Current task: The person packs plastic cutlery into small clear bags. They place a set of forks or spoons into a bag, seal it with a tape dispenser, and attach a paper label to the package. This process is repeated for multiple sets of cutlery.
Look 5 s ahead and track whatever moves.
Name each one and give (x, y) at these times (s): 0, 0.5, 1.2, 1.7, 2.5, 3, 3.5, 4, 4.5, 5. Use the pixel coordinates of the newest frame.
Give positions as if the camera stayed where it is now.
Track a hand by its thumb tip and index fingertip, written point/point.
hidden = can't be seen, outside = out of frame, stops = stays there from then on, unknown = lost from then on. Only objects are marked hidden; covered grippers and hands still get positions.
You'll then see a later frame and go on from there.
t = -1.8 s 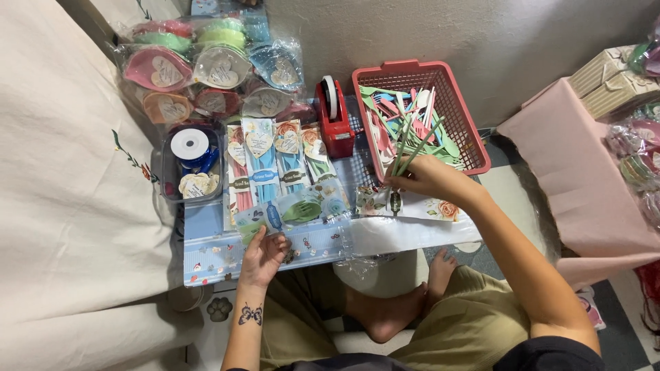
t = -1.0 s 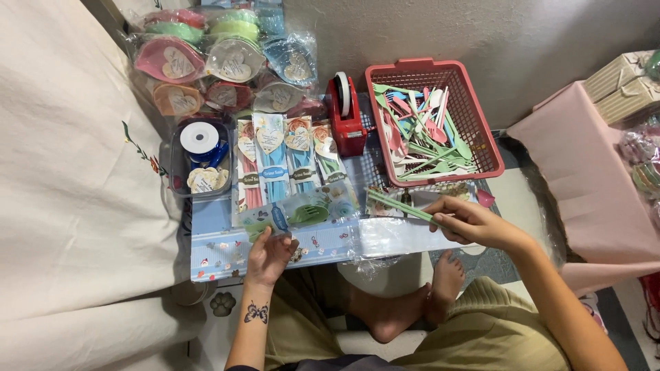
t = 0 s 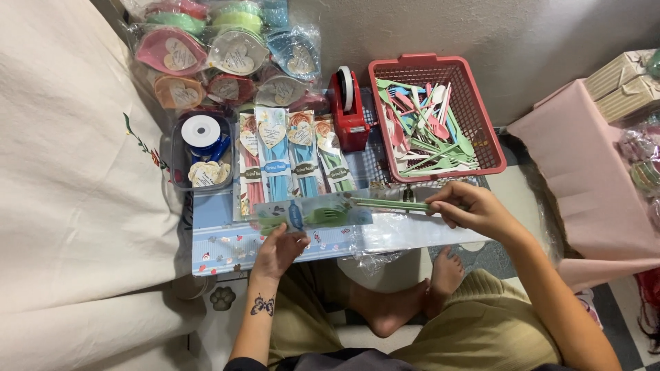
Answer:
pair of green plastic chopsticks: (393, 205) (367, 208) (370, 201) (368, 203) (351, 208) hidden hidden hidden hidden hidden
clear bag with blue card and green cutlery: (313, 213) (347, 215) (343, 210) (343, 210) (347, 216) (334, 211) (333, 241) (300, 297) (281, 310) (277, 310)
left hand: (279, 219)/(292, 230) (321, 230)/(332, 224) (313, 221)/(323, 230) (300, 211)/(321, 214) (305, 214)/(333, 222) (288, 212)/(311, 224) (240, 256)/(275, 241) (298, 301)/(311, 272) (279, 317)/(286, 285) (276, 315)/(284, 284)
right hand: (434, 207)/(426, 204) (406, 204)/(407, 204) (418, 201)/(411, 191) (420, 198)/(410, 194) (401, 214)/(402, 188) (400, 199)/(399, 188) (395, 203)/(390, 205) (277, 197)/(273, 200) (212, 167)/(204, 163) (214, 179)/(189, 169)

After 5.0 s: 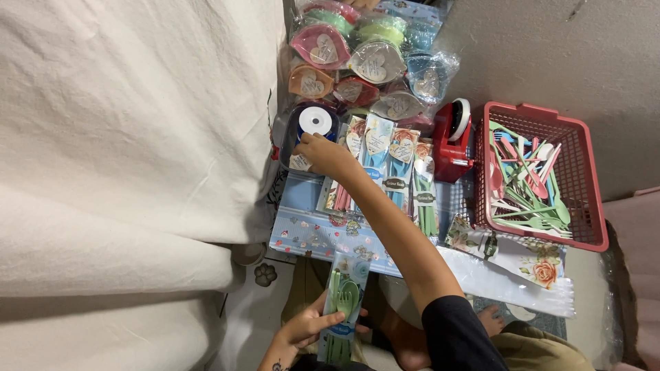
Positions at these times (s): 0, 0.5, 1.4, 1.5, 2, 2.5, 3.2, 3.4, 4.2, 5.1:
clear bag with blue card and green cutlery: (342, 309) (338, 308) (398, 252) (397, 252) (395, 249) (392, 256) stops
heart-shaped paper label: hidden hidden (475, 191) (472, 200) (452, 213) (431, 236) (432, 236) (429, 238) (422, 241) (420, 246)
left hand: (344, 314)/(351, 287) (338, 313)/(347, 288) (421, 272)/(408, 236) (418, 267)/(401, 235) (404, 263)/(401, 236) (408, 256)/(398, 237) stops
right hand: (312, 168)/(294, 153) (304, 141)/(307, 142) (492, 198)/(486, 181) (492, 204)/(484, 192) (472, 218)/(464, 210) (445, 237)/(441, 235) (441, 242)/(439, 237) (443, 239)/(434, 240) (437, 239)/(429, 232) (437, 242)/(430, 241)

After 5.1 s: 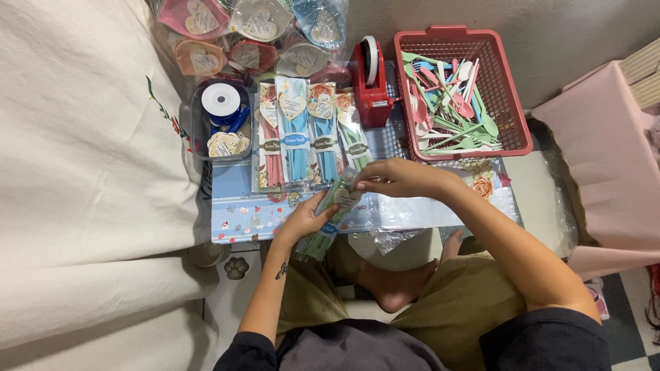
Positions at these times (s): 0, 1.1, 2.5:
clear bag with blue card and green cutlery: (328, 216) (348, 235) (340, 189)
left hand: (343, 206)/(336, 191) (345, 239)/(345, 233) (340, 237)/(339, 234)
right hand: (358, 188)/(355, 189) (368, 234)/(375, 227) (366, 229)/(365, 223)

